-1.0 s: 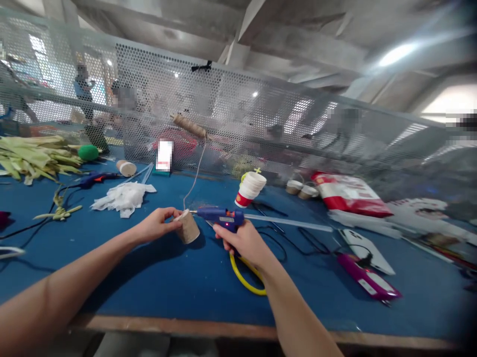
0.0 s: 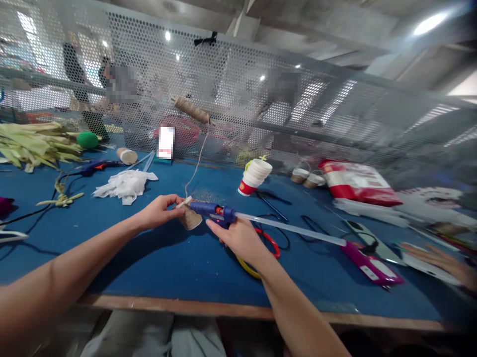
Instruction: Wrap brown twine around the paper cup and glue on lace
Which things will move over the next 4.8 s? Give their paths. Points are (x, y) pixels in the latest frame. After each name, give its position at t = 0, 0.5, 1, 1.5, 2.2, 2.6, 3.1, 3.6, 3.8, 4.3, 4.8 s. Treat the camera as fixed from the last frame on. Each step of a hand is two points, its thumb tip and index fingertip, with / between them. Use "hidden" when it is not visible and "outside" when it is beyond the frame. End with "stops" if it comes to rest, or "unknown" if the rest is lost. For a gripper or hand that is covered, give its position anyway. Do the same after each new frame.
blue hot glue gun: (215, 212) (219, 210) (222, 206) (234, 177) hidden hidden (223, 198) stops
strand of brown twine: (198, 166) (198, 166) (198, 166) (198, 166) (198, 166) (206, 164) (208, 169) (203, 168) stops
left hand: (186, 211)/(182, 212) (185, 214)/(183, 213) (186, 214)/(182, 214) (185, 214)/(181, 214) (188, 219)/(187, 218) (187, 215)/(183, 215) (190, 219)/(187, 218) (190, 219)/(187, 218) (190, 219)/(187, 217) (193, 223)/(192, 219) (191, 221)/(189, 222)
right hand: (210, 222)/(208, 221) (212, 219)/(209, 218) (214, 214)/(217, 222) (225, 182)/(227, 187) (203, 186)/(206, 197) (199, 191)/(201, 195) (204, 196)/(208, 203) (202, 198)/(205, 204) (202, 197)/(204, 205) (200, 200)/(201, 205) (198, 202)/(199, 207)

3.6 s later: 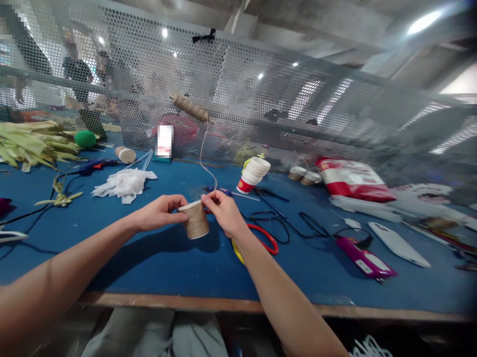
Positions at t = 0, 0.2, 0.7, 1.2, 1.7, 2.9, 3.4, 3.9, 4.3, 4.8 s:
twine-wrapped paper cup: (196, 220) (197, 219) (194, 222) (194, 222) (191, 223) (192, 218) (191, 212) stops
blue hot glue gun: (221, 192) (221, 192) (221, 192) (221, 192) (221, 192) (221, 194) (238, 187) (222, 201) (219, 204) (219, 204)
left hand: (190, 217)/(187, 215) (190, 217)/(187, 215) (194, 221)/(192, 216) (191, 219)/(189, 220) (193, 216)/(188, 217) (188, 212)/(186, 215) (185, 208)/(183, 212) (185, 206)/(181, 208) stops
right hand: (201, 195)/(205, 201) (202, 195)/(204, 203) (200, 198)/(201, 203) (198, 199)/(199, 205) (195, 201)/(196, 205) (219, 196)/(224, 197) (227, 196)/(229, 202) (216, 209)/(220, 215) (212, 214)/(221, 224) (213, 213)/(219, 222)

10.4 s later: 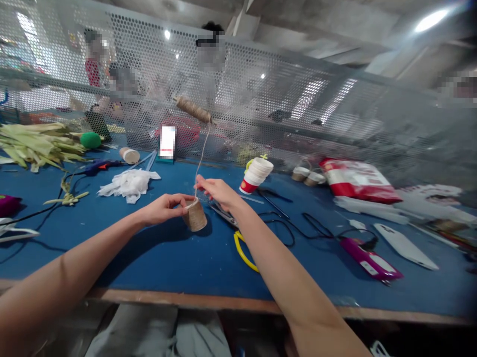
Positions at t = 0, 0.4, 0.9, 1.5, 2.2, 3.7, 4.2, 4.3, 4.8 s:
twine-wrapped paper cup: (195, 215) (197, 218) (200, 222) (202, 222) (200, 222) (198, 223) (198, 224) (199, 225) (203, 239)
strand of brown twine: (199, 165) (213, 164) (216, 165) (214, 165) (211, 166) (207, 165) (201, 165) (203, 165) (195, 175)
left hand: (190, 211)/(185, 215) (189, 210)/(187, 212) (190, 212)/(190, 214) (190, 212)/(192, 215) (195, 223)/(194, 215) (200, 219)/(194, 218) (194, 216)/(192, 219) (195, 218)/(193, 220) (202, 228)/(196, 229)
right hand: (197, 179)/(195, 191) (207, 189)/(211, 194) (210, 196)/(213, 202) (208, 197)/(210, 204) (209, 198)/(209, 203) (204, 201)/(204, 205) (202, 197)/(203, 201) (206, 182)/(203, 189) (203, 156)/(198, 152)

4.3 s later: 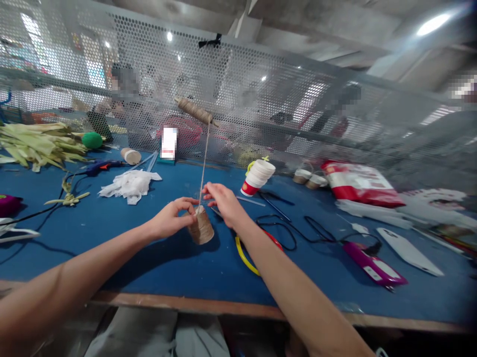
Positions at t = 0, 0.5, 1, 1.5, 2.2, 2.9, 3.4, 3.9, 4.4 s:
twine-wrapped paper cup: (200, 226) (204, 241) (209, 267) (203, 222) (194, 210) stops
blue hot glue gun: (227, 198) (227, 198) (227, 198) (224, 197) (230, 202) (220, 210) (223, 208) (225, 207) (222, 209)
spool of brown twine: (195, 110) (193, 108) (207, 113) (196, 111) stops
strand of brown twine: (204, 166) (196, 176) (193, 176) (192, 166) stops
left hand: (195, 219)/(194, 221) (202, 229)/(196, 231) (200, 247)/(196, 247) (196, 218)/(193, 219) (188, 207)/(184, 209) stops
right hand: (207, 183)/(204, 190) (204, 157)/(200, 153) (185, 225)/(187, 223) (228, 205)/(229, 205) (220, 212)/(222, 216) (218, 215)/(216, 218) (219, 214)/(219, 221) (220, 215)/(222, 222) (218, 217)/(218, 223)

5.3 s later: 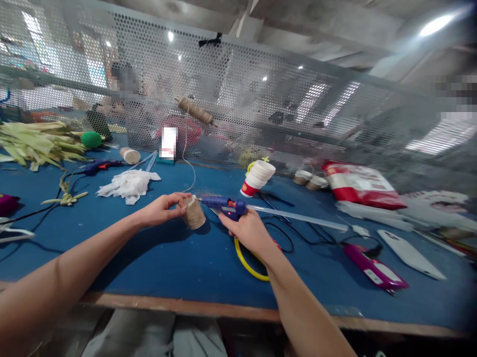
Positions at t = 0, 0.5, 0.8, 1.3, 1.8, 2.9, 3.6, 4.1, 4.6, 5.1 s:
twine-wrapped paper cup: (194, 213) (194, 213) (194, 214) (194, 214) (194, 214) (194, 213) (194, 215) (197, 220) stops
blue hot glue gun: (227, 206) (228, 207) (229, 206) (222, 211) (227, 205) (239, 193) (232, 199) stops
strand of brown twine: (191, 166) (191, 166) (191, 166) (191, 166) (191, 166) (191, 166) (189, 165) (196, 180) (200, 186) (201, 188)
right hand: (221, 215)/(230, 227) (220, 216)/(226, 226) (220, 215)/(228, 225) (217, 220)/(222, 229) (220, 215)/(228, 227) (231, 196)/(233, 201) (186, 192)/(190, 200) (204, 193)/(208, 196) (211, 199)/(212, 200) (210, 199)/(211, 204)

